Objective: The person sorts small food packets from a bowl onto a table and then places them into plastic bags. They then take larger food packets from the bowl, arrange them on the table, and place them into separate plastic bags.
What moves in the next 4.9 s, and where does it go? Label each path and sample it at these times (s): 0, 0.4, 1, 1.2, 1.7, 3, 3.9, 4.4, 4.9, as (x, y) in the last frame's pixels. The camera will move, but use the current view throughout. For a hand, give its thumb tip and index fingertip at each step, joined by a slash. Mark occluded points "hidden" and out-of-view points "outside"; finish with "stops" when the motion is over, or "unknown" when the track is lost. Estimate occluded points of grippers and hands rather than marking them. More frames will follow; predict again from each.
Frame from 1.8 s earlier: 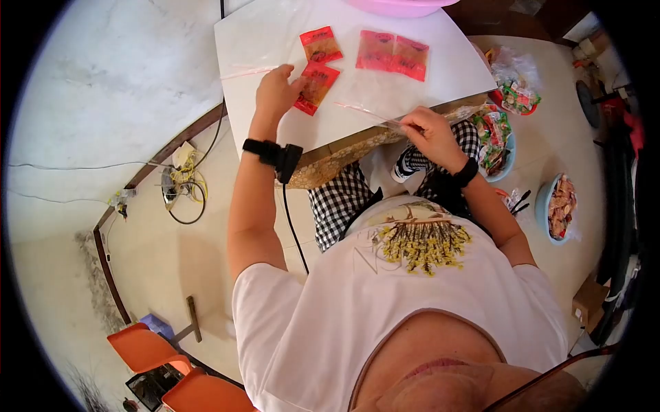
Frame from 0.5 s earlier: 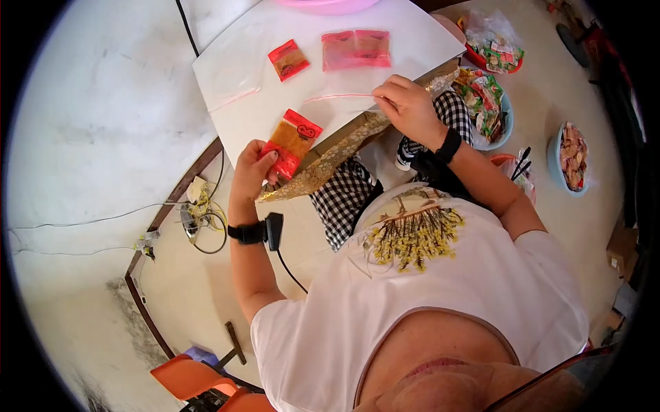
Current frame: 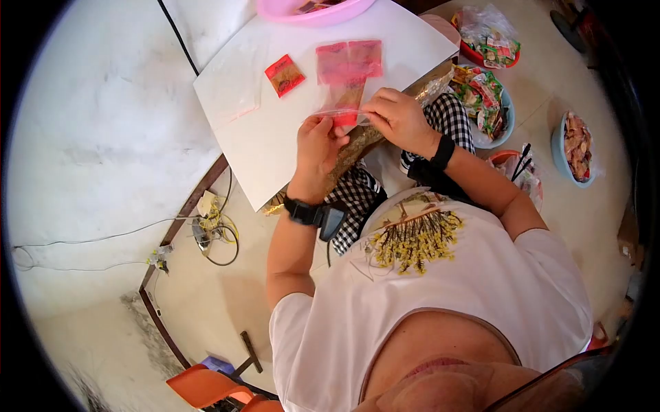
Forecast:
red snack packet: (346, 101) (333, 69) (331, 62) stops
red snack packet: (285, 75) (285, 75) (285, 75) (285, 75) (284, 76) (291, 146) (360, 72) (367, 60) (366, 55)
left hand: (329, 114)/(338, 110) (331, 71)/(335, 65) (331, 80)/(333, 75) (337, 86)/(342, 81) (274, 90)/(267, 87) (280, 154)/(276, 151) (348, 74)/(352, 67) (364, 80)/(362, 71) (359, 122)/(365, 113)
right hand: (371, 116)/(367, 110) (366, 120)/(363, 114) (365, 124)/(364, 121) (366, 122)/(364, 119) (369, 118)/(366, 115) (373, 120)/(373, 118) (373, 115)/(374, 112) (378, 117)/(377, 113) (379, 112)/(381, 102)

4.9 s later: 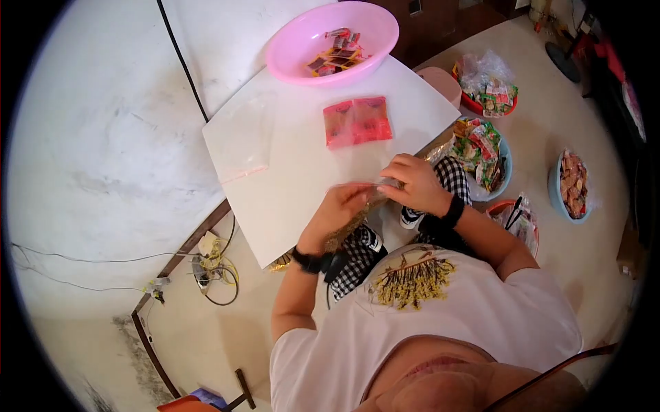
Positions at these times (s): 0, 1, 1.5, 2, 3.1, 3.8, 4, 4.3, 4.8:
yellow-edged brown snack packet: hidden hidden (338, 41) (296, 102) (297, 146) stops
yellow-edged brown snack packet: hidden hidden hidden (286, 101) (287, 140) stops
yellow-edged brown snack packet: hidden hidden hidden hidden (327, 73) (336, 73) (334, 49) (358, 29) hidden
yellow-edged brown snack packet: hidden hidden hidden hidden (306, 56) (321, 69) (318, 39) (341, 27) hidden
left hand: (366, 194)/(371, 185) (304, 186)/(286, 166) stops
right hand: (385, 187)/(387, 176) (346, 73)/(335, 62) (347, 36)/(339, 39) (304, 93)/(292, 92) (313, 67)/(319, 56) (330, 70)/(325, 66) (327, 46)/(323, 41) (346, 30)/(341, 24) (313, 22)/(310, 18)

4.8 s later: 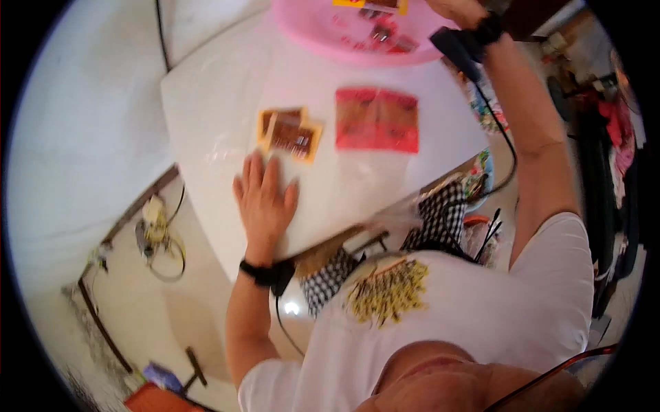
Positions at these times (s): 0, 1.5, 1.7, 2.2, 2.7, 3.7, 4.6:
clear zip bag with snacks: (377, 158) (377, 158) (379, 155) (376, 145) (372, 143) (368, 150) (373, 157)
yellow-edged brown snack packet: (293, 137) (293, 137) (293, 137) (293, 137) (293, 137) (293, 137) (301, 125)
yellow-edged brown snack packet: hidden (342, 264) (346, 264) (373, 205) (364, 131) (359, 118) (359, 118)
left hand: (292, 184)/(272, 159) (331, 286)/(348, 264) (337, 289)/(344, 266) (371, 225)/(373, 220) (377, 142)/(382, 127) (361, 241)/(369, 228) (282, 135)/(277, 118)
right hand: outside (347, 271)/(340, 259) (387, 252)/(394, 237) (413, 212)/(415, 207) (404, 217)/(404, 211) (405, 216)/(406, 211) (403, 225)/(405, 220)

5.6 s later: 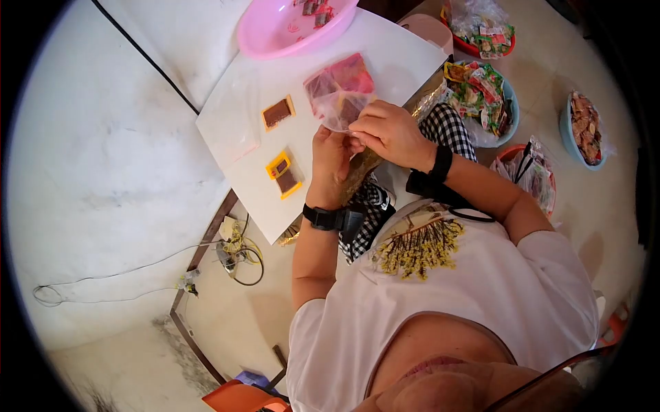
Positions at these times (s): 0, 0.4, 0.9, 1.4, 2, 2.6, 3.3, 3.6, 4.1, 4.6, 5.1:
clear zip bag with snacks: (341, 97) (345, 97) (343, 95) (339, 107) (331, 134) (334, 135) (336, 128) (336, 124) (331, 117) (334, 114) (333, 120)
yellow-edged brown snack packet: (349, 111) (337, 138) (350, 90) (348, 79) (352, 89) stops
yellow-edged brown snack packet: (284, 175) (284, 175) (284, 175) (284, 175) (278, 177) (286, 173) (297, 203) (342, 180) (323, 150) (332, 127) (317, 161)
left hand: (343, 124)/(348, 122) (327, 153)/(331, 146) (346, 102)/(346, 94) (363, 114)/(349, 90) (290, 181)/(275, 183) (289, 186)/(273, 179) (297, 214)/(296, 212) (334, 186)/(340, 183) (318, 161)/(323, 156) (327, 136)/(330, 132) (308, 175)/(312, 168)
right hand: (359, 134)/(358, 129) (366, 133)/(357, 125) (357, 148)/(354, 142) (366, 147)/(361, 140) (357, 168)/(353, 165) (363, 169)/(358, 165) (352, 161)/(350, 157) (350, 157)/(345, 151) (353, 147)/(349, 141) (348, 154)/(341, 149) (362, 129)/(353, 123)

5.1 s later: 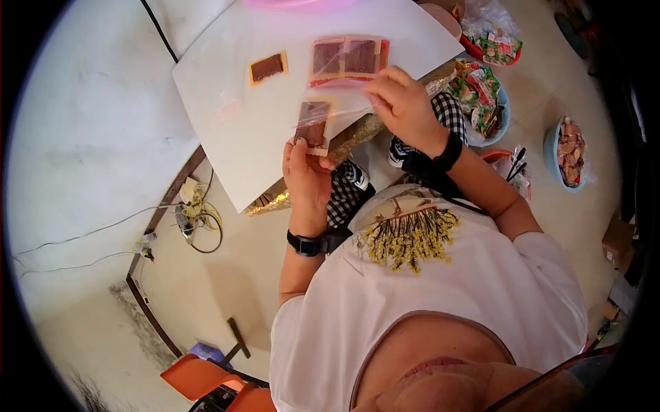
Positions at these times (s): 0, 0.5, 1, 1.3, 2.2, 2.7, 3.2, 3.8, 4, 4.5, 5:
yellow-edged brown snack packet: (267, 68) (267, 68) (267, 68) (267, 68) (267, 68) (273, 74) (269, 125) (264, 162) (263, 167) (332, 172) (359, 92)
yellow-edged brown snack packet: (312, 125) (336, 113) (334, 63) (333, 63) (332, 53) stops
left hand: (298, 140)/(305, 132) (324, 125)/(332, 122) (339, 75)/(331, 58) (344, 97)/(343, 82) (262, 94)/(259, 83) (270, 89)/(257, 72) (272, 142)/(250, 131) (267, 176)/(251, 168) (268, 181)/(247, 170) (317, 174)/(317, 159) (345, 102)/(344, 86)
right hand: (373, 98)/(366, 90) (351, 124)/(357, 119) (350, 134)/(359, 130) (351, 137)/(357, 131) (362, 129)/(365, 125) (364, 136)/(364, 130) (371, 128)/(371, 122) (379, 130)/(378, 124) (379, 132)/(378, 127) (376, 131)/(374, 124) (371, 136)/(370, 131)

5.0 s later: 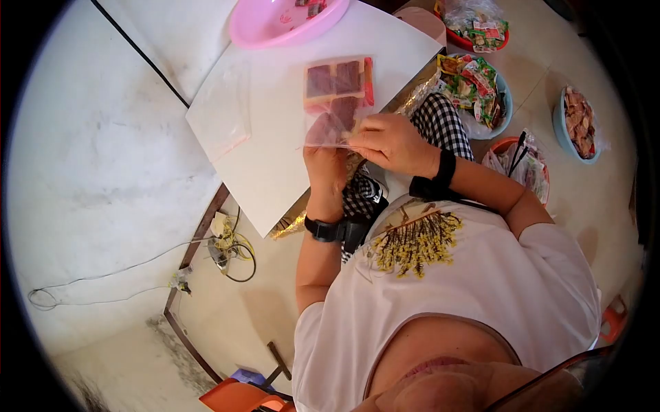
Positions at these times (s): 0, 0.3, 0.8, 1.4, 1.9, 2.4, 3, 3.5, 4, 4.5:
yellow-edged brown snack packet: (343, 112) (347, 97) (350, 85) (349, 74) stops
small red-ended snack packet: hidden hidden hidden hidden (328, 13) (328, 13) (328, 13) (330, 15) (335, 13) (345, 16)
left hand: (333, 124)/(331, 109) (341, 112)/(333, 99) (342, 106)/(342, 104) (360, 113)/(361, 99) (302, 175)/(298, 167) (303, 171)/(294, 161) stops
right hand: (359, 150)/(357, 147) (358, 154)/(356, 150) (359, 156)/(358, 152) (364, 148)/(364, 143) (334, 11)/(331, 3) (316, 2)/outside (336, 10)/(311, 14) (335, 9)/(325, 13) (334, 11)/(325, 14) outside

